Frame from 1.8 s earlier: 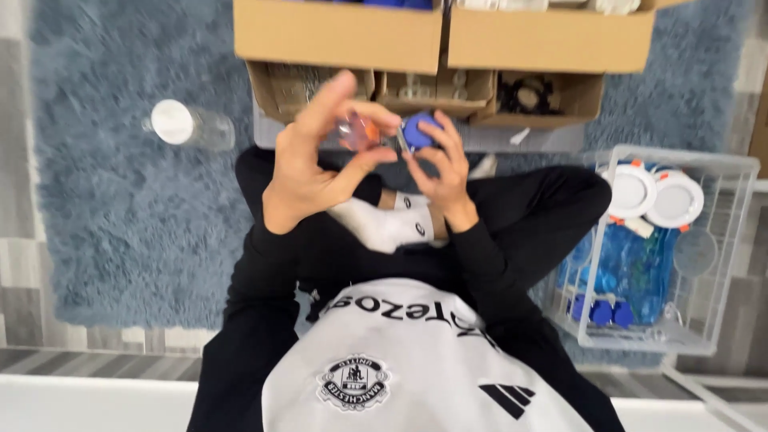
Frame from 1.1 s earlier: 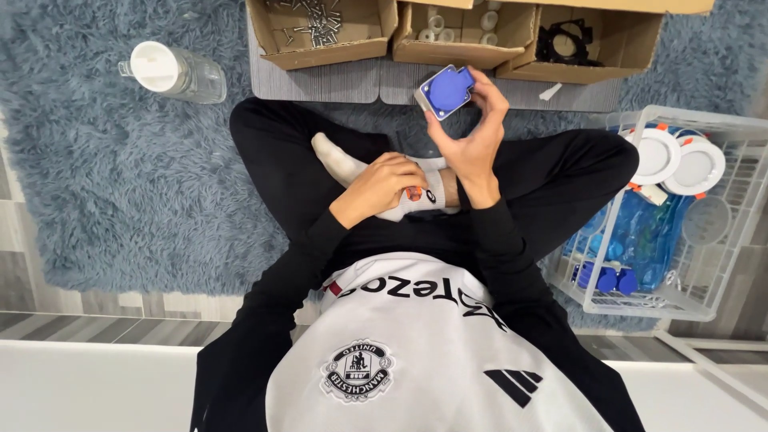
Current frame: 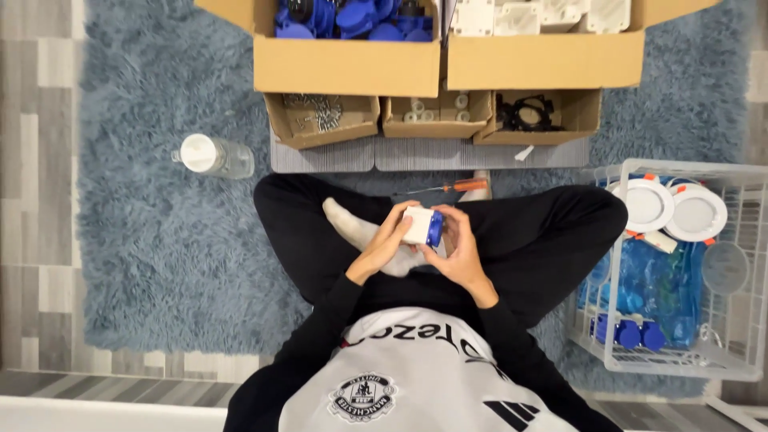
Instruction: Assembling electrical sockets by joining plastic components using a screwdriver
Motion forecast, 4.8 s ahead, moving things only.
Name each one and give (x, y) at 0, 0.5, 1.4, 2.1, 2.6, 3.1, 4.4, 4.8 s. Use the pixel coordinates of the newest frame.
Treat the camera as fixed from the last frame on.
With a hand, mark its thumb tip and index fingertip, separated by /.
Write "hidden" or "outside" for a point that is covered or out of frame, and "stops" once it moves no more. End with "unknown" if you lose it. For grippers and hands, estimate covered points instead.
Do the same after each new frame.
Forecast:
left hand: (407, 216)/(417, 203) (411, 221)/(419, 205) (419, 227)/(420, 200) (421, 229)/(423, 207) (423, 241)/(420, 205) (421, 236)/(417, 204) (422, 236)/(420, 204) (419, 229)/(417, 202)
right hand: (416, 248)/(439, 210) (421, 241)/(434, 208) (423, 242)/(433, 206) (427, 236)/(430, 210) (429, 226)/(432, 205) stops

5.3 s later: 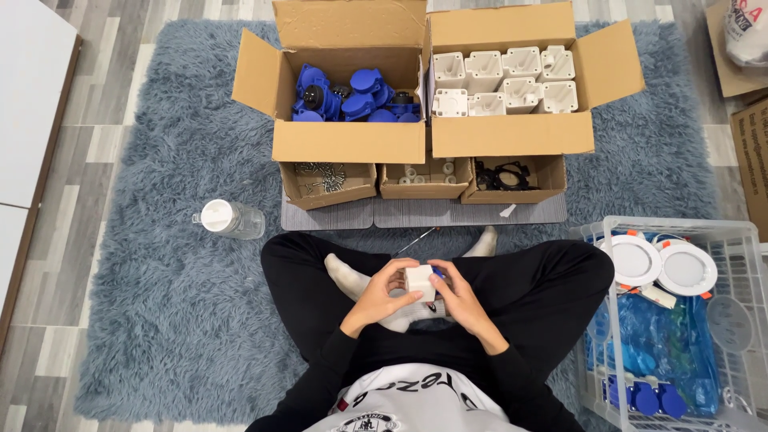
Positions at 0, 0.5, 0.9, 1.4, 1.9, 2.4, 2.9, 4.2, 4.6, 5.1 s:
left hand: (422, 295)/(418, 264) (412, 273)/(416, 262) (420, 295)/(416, 262) (419, 291)/(416, 263) (420, 293)/(415, 261) (423, 301)/(419, 266) (423, 300)/(421, 268) (419, 292)/(420, 271) (421, 297)/(417, 264) (425, 302)/(421, 268)
right hand: (431, 277)/(427, 262) (420, 294)/(426, 260) (434, 276)/(428, 261) (427, 285)/(427, 263) (428, 288)/(430, 264) (438, 278)/(428, 265) (433, 287)/(430, 266) (429, 290)/(427, 269) (431, 289)/(433, 262) (434, 284)/(432, 266)

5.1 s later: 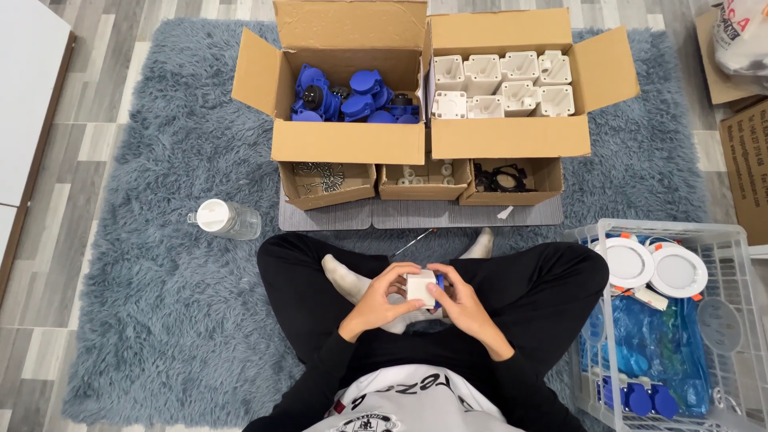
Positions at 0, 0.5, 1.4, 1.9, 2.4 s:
right hand: (433, 287)/(430, 268) (424, 295)/(425, 266) (432, 288)/(427, 271) (425, 301)/(424, 271) (429, 299)/(431, 271)

